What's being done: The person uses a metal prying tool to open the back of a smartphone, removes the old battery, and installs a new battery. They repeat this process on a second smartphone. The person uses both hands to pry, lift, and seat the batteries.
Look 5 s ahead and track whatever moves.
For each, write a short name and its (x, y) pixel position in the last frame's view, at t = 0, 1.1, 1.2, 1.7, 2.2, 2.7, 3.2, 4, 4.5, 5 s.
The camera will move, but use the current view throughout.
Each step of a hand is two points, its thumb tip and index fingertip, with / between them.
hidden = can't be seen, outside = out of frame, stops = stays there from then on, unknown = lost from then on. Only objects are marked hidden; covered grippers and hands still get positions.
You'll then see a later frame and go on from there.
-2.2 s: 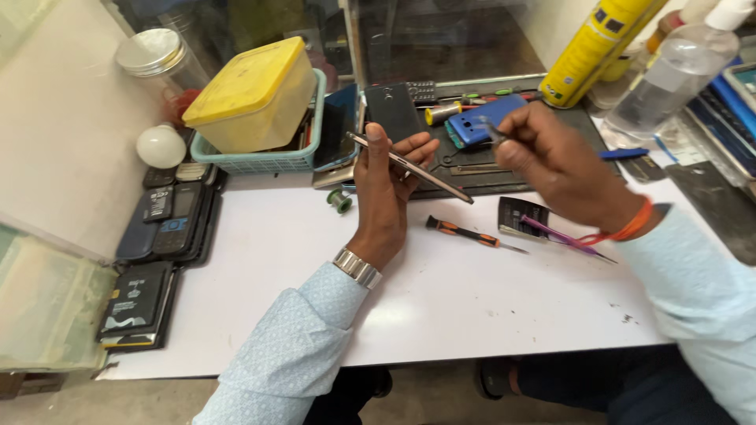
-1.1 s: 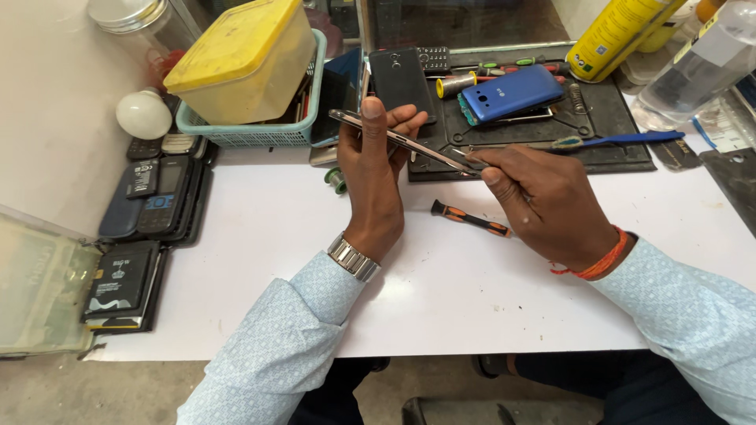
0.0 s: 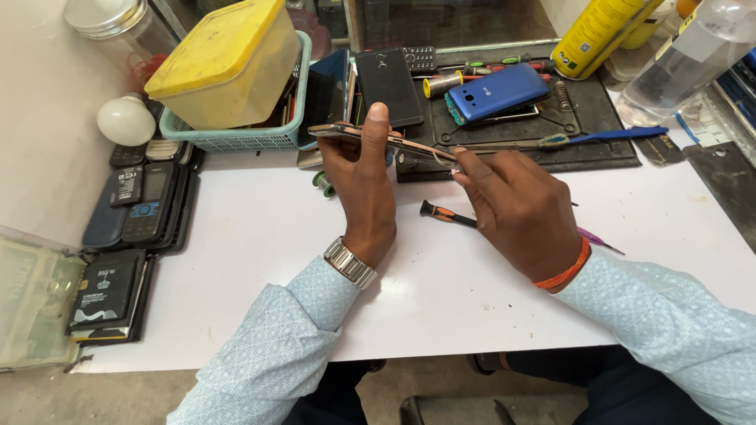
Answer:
rose-gold smartphone with cracked screen: (385, 142) (382, 139) (381, 137) (381, 135) (381, 134) (383, 136) (382, 132) (376, 128) stops
black curved-tip tweezers: (470, 168) (474, 170) (473, 170) (456, 162) (478, 169) (479, 170) (475, 168) (481, 166) stops
left hand: (376, 112)/(365, 124) (417, 122)/(369, 118) (427, 126)/(367, 112) (429, 126)/(371, 105) (438, 140)/(360, 91) (434, 134)/(363, 92) (431, 129)/(363, 92) (425, 127)/(362, 93) (413, 118)/(358, 100) (411, 118)/(358, 106)
right hand: (457, 179)/(458, 148) (457, 171)/(463, 147) (456, 171)/(464, 149) (450, 173)/(458, 149) (450, 166)/(453, 152) (454, 164)/(457, 151) (454, 162)/(457, 149) (452, 165)/(461, 146) (465, 162)/(463, 152) (467, 166)/(463, 153)

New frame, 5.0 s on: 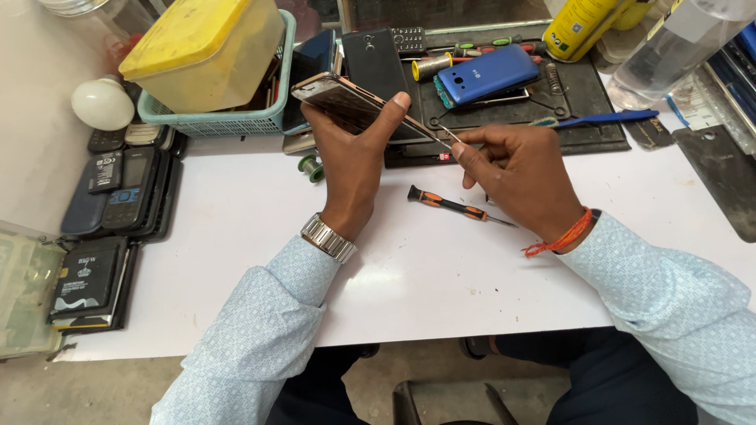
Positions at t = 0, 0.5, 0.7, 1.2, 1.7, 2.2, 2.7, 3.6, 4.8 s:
rose-gold smartphone with cracked screen: (360, 110) (359, 111) (360, 112) (362, 110) (366, 114) (361, 112) (360, 103) (357, 98) (359, 93)
black curved-tip tweezers: (475, 150) (480, 156) (477, 157) (478, 155) (465, 143) (464, 151) (451, 147) (455, 154) (458, 141)
left hand: (400, 102)/(347, 90) (401, 107)/(340, 88) (398, 107)/(343, 93) (416, 108)/(349, 85) (420, 119)/(343, 62) (409, 113)/(331, 70) (418, 123)/(314, 69) (421, 130)/(314, 74) (421, 128)/(331, 65)
right hand: (458, 151)/(454, 139) (452, 153)/(460, 135) (447, 155)/(448, 141) (452, 151)/(451, 136) (451, 153)/(453, 134) (444, 150)/(446, 136) (445, 155)/(449, 132) (440, 157)/(445, 138) (446, 149)/(447, 129)

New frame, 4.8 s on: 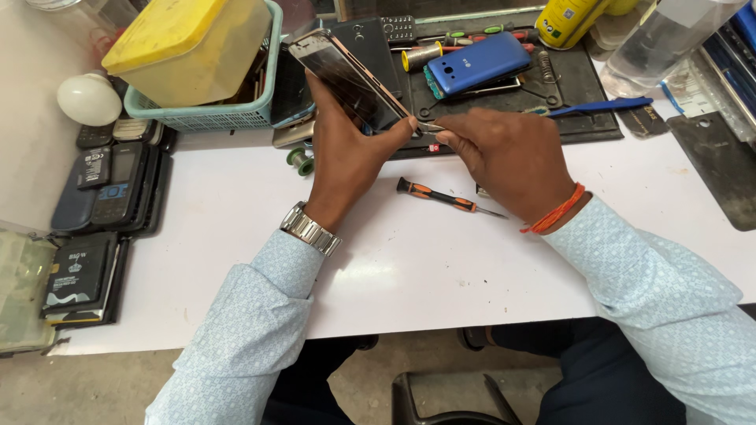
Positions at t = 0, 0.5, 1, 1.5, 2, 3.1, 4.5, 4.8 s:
rose-gold smartphone with cracked screen: (351, 85) (344, 87) (343, 93) (331, 87) (334, 92) (333, 91) (338, 88) (340, 89)
black curved-tip tweezers: (451, 132) (440, 139) (429, 143) (454, 152) (461, 153) (464, 151) (460, 145) (448, 130)
left hand: (413, 120)/(322, 56) (402, 133)/(326, 57) (388, 143)/(346, 73) (377, 123)/(348, 85) (347, 96)/(361, 86) (369, 106)/(351, 84) (384, 108)/(366, 82) (383, 113)/(354, 78)
right hand: (439, 141)/(440, 121) (433, 150)/(432, 122) (418, 159)/(423, 129) (427, 153)/(434, 128) (432, 157)/(439, 123) (429, 151)/(431, 139) (429, 142)/(429, 136) (439, 138)/(451, 120)

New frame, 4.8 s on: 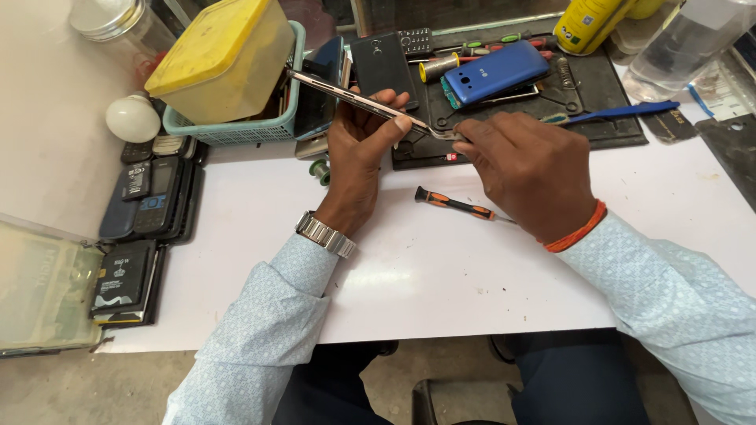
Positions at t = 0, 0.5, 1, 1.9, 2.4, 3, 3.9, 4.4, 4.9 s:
rose-gold smartphone with cracked screen: (359, 100) (359, 102) (364, 101) (376, 105) (394, 102) (436, 138) (435, 134) (427, 136) (363, 108)
black curved-tip tweezers: (465, 138) (475, 152) (472, 144) (487, 156) (515, 128) (520, 123) (503, 140) (504, 142) (474, 177)
orange and black screwdriver: (462, 205) (462, 205) (462, 205) (462, 205) (462, 205) (454, 221) (455, 247) stops
left hand: (402, 122)/(373, 89) (403, 129)/(362, 83) (409, 130)/(387, 94) (405, 126)/(390, 93) (420, 133)/(406, 86) (461, 159)/(439, 115) (467, 156)/(435, 109) (463, 158)/(427, 111) (349, 90)/(379, 86)
right hand: (457, 146)/(468, 128) (453, 159)/(448, 168) (451, 145)/(459, 134) (457, 161)/(459, 152) (499, 119)/(487, 138) (507, 108)/(492, 125) (480, 136)/(481, 144) (476, 139)/(480, 151) (448, 190)/(465, 176)

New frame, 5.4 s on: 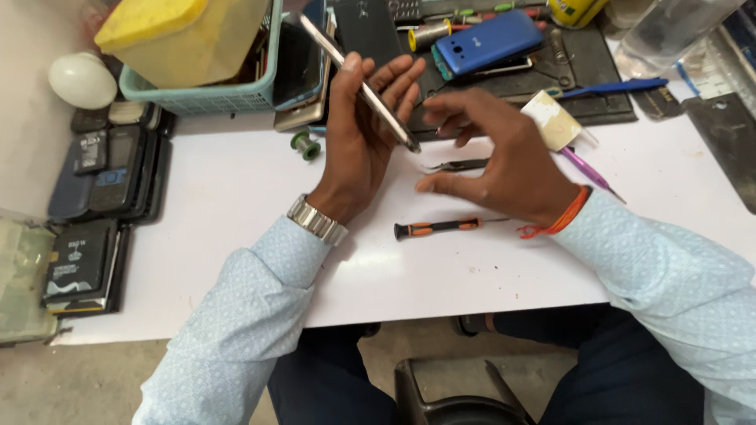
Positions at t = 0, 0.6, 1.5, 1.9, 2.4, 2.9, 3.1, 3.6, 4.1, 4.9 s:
rose-gold smartphone with cracked screen: (360, 84) (436, 70) (471, 126) (426, 122) (400, 124) (384, 125) (385, 128) (393, 136) (385, 146) (377, 134)
left hand: (347, 65)/(380, 64) (389, 77)/(403, 57) (447, 134)/(429, 83) (422, 128)/(432, 59) (391, 139)/(402, 84) (375, 150)/(388, 106) (382, 150)/(392, 105) (388, 147)/(386, 138) (385, 172)/(392, 142) (372, 167)/(365, 162)
right hand: (419, 191)/(427, 106) (501, 82)/(492, 50) (462, 148)/(511, 31) (401, 166)/(440, 32) (380, 159)/(407, 17) (371, 158)/(376, 58) (372, 158)/(382, 82) (367, 178)/(368, 90) (366, 184)/(361, 94) (346, 182)/(367, 83)

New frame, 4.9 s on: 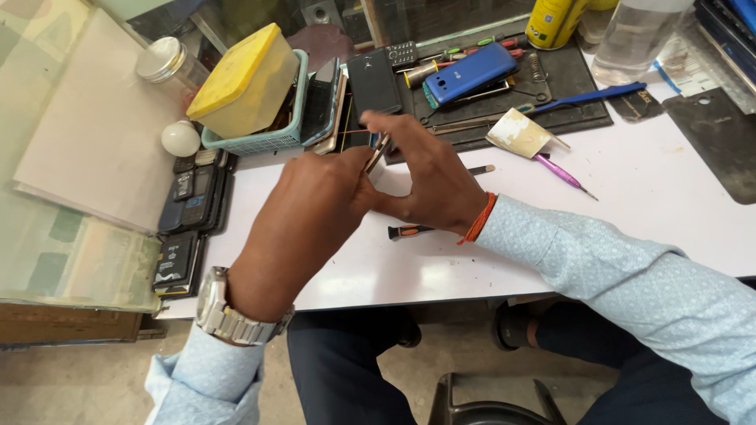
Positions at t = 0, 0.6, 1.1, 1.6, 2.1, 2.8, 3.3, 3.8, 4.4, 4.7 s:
rose-gold smartphone with cracked screen: (376, 156) (377, 159) (372, 145) (357, 118) (350, 123) (383, 121) (424, 105) (409, 109) (393, 109) (391, 110)
thin dark metal prying card: (635, 105) (635, 105) (635, 105) (635, 105) (635, 105) (663, 103) (724, 84) (548, 32) (457, 136) (466, 127)
blue toothbrush: (584, 98) (584, 98) (584, 98) (584, 98) (584, 98) (584, 98) (626, 52) (599, 75) (563, 106) (563, 106)
left hand: (368, 182)/(363, 178) (370, 182)/(363, 163) (336, 134)/(333, 138) (332, 78)/(337, 52) (328, 84)/(326, 52) (379, 79)/(369, 51) (429, 64)/(405, 32) (415, 62)/(391, 36) (384, 65)/(364, 53) (380, 64)/(362, 58)
right hand: (358, 197)/(367, 117) (362, 209)/(373, 106) (397, 137)/(409, 126) (405, 153)/(399, 133) (416, 157)/(417, 146) (645, 110)/(705, 69) (720, 104)/outside (550, 54)/(546, 55) (469, 145)/(467, 109) (460, 136)/(479, 107)

